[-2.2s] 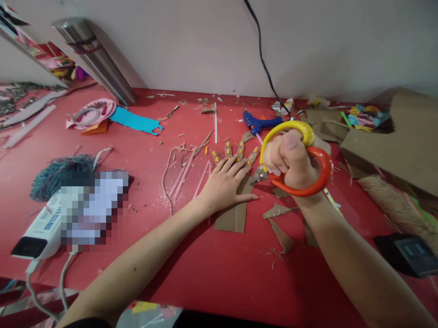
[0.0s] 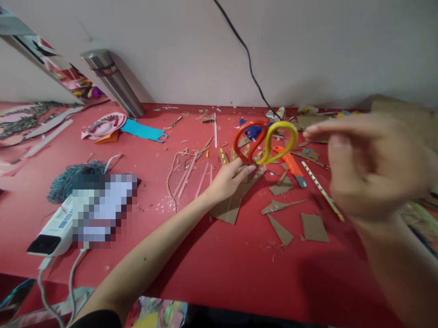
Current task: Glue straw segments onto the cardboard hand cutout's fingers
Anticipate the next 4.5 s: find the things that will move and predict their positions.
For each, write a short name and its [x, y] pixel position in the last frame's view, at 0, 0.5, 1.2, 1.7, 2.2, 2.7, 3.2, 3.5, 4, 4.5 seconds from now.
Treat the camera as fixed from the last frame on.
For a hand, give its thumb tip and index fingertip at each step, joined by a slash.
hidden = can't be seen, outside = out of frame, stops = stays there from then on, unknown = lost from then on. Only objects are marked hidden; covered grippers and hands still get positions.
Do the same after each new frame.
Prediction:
scissors with red and yellow handles: [261, 152] [256, 154] [275, 170] [270, 159] [270, 162] [271, 166] [269, 153] [271, 153] [277, 159] [277, 163]
left hand: [252, 166]/[253, 170] [253, 169]/[263, 168] [247, 208]/[258, 186] [259, 202]/[250, 174] [259, 199]/[251, 172] [260, 196]/[250, 174] [258, 183]/[254, 173] [259, 183]/[256, 171] [261, 191]/[252, 174] [257, 182]/[254, 174]
right hand: [315, 147]/[304, 132] [280, 130]/[266, 116] [269, 171]/[269, 134] [268, 148]/[281, 147] unknown

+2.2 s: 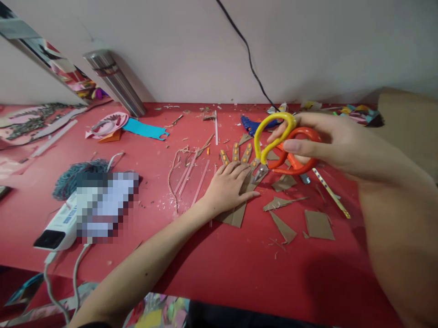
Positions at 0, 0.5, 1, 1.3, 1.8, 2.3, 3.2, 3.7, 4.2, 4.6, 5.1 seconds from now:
scissors with red and yellow handles: [271, 154] [271, 158] [269, 146] [272, 146] [278, 151] [278, 155] [274, 152] [276, 152] [271, 155] [281, 157] [269, 155]
left hand: [261, 195]/[252, 168] [262, 192]/[251, 170] [260, 179]/[255, 169] [261, 179]/[257, 167] [263, 187]/[253, 170] [258, 178]/[255, 170] [261, 181]/[256, 170] [258, 179]/[257, 168] stops

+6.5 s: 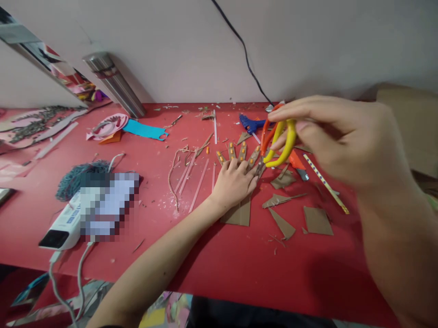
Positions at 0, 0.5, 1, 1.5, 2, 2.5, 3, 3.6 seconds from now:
scissors with red and yellow handles: [274, 149] [275, 151] [271, 153] [274, 150] [273, 151] [266, 160] [351, 135] [320, 171]
cardboard hand cutout with straw segments: [238, 186] [237, 186] [238, 186] [238, 185] [238, 186] [237, 186] [238, 184] [234, 172]
left hand: [257, 177]/[256, 169] [259, 180]/[257, 168] [256, 177]/[254, 172] [256, 177]/[254, 170] [257, 178]/[253, 170] [256, 178]/[254, 170] [259, 185]/[255, 166] [246, 173]/[250, 159]
right hand: [296, 125]/[269, 126] [295, 129]/[273, 127] [296, 127]/[269, 124] [284, 127]/[279, 134] [277, 125]/[267, 134] [278, 154]/[263, 123] [321, 105]/[315, 96] [301, 146]/[298, 148]

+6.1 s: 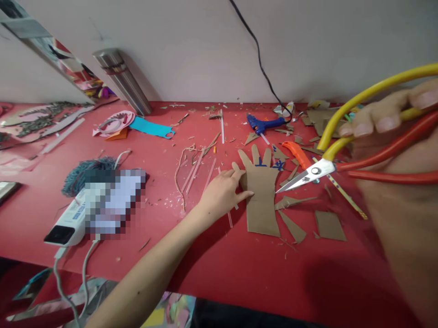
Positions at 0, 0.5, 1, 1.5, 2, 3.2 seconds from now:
scissors with red and yellow handles: hidden [288, 155] [280, 160] [262, 157] [255, 164] [245, 147]
left hand: [252, 194]/[246, 175] [254, 194]/[246, 168] [254, 194]/[248, 167] [254, 196]/[245, 167] [254, 195]/[245, 168] [250, 173]/[249, 177]

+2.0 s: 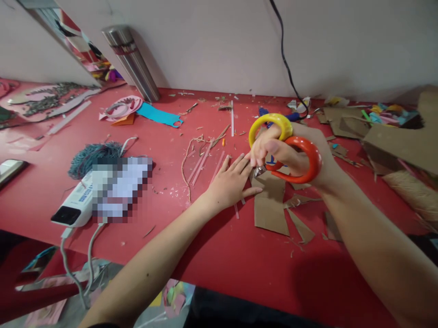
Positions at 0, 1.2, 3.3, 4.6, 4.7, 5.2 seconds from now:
scissors with red and yellow handles: [278, 155] [272, 136] [316, 157] [366, 197] [361, 197] [370, 197]
left hand: [262, 191]/[254, 163] [260, 168]/[258, 172] [264, 192]/[265, 169] [259, 195]/[259, 162] [249, 190]/[260, 164] [245, 171]/[260, 165]
right hand: [263, 145]/[267, 162] [295, 113]/[289, 105] [305, 147]/[291, 115] [342, 166]/[336, 165] [342, 169]/[336, 167] [290, 188]/[287, 175]

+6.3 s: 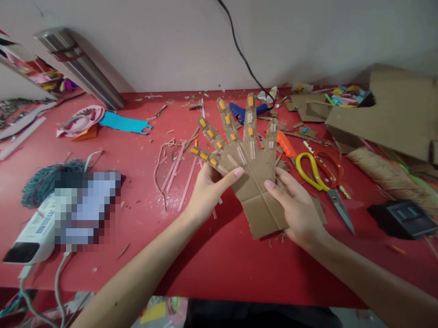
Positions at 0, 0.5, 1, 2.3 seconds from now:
left hand: [243, 169]/[231, 153] [247, 178]/[238, 163] [249, 179]/[243, 164] [250, 187]/[242, 165]
right hand: [262, 180]/[258, 171] [268, 173]/[263, 176] [266, 176]/[264, 178] [263, 181]/[263, 182]

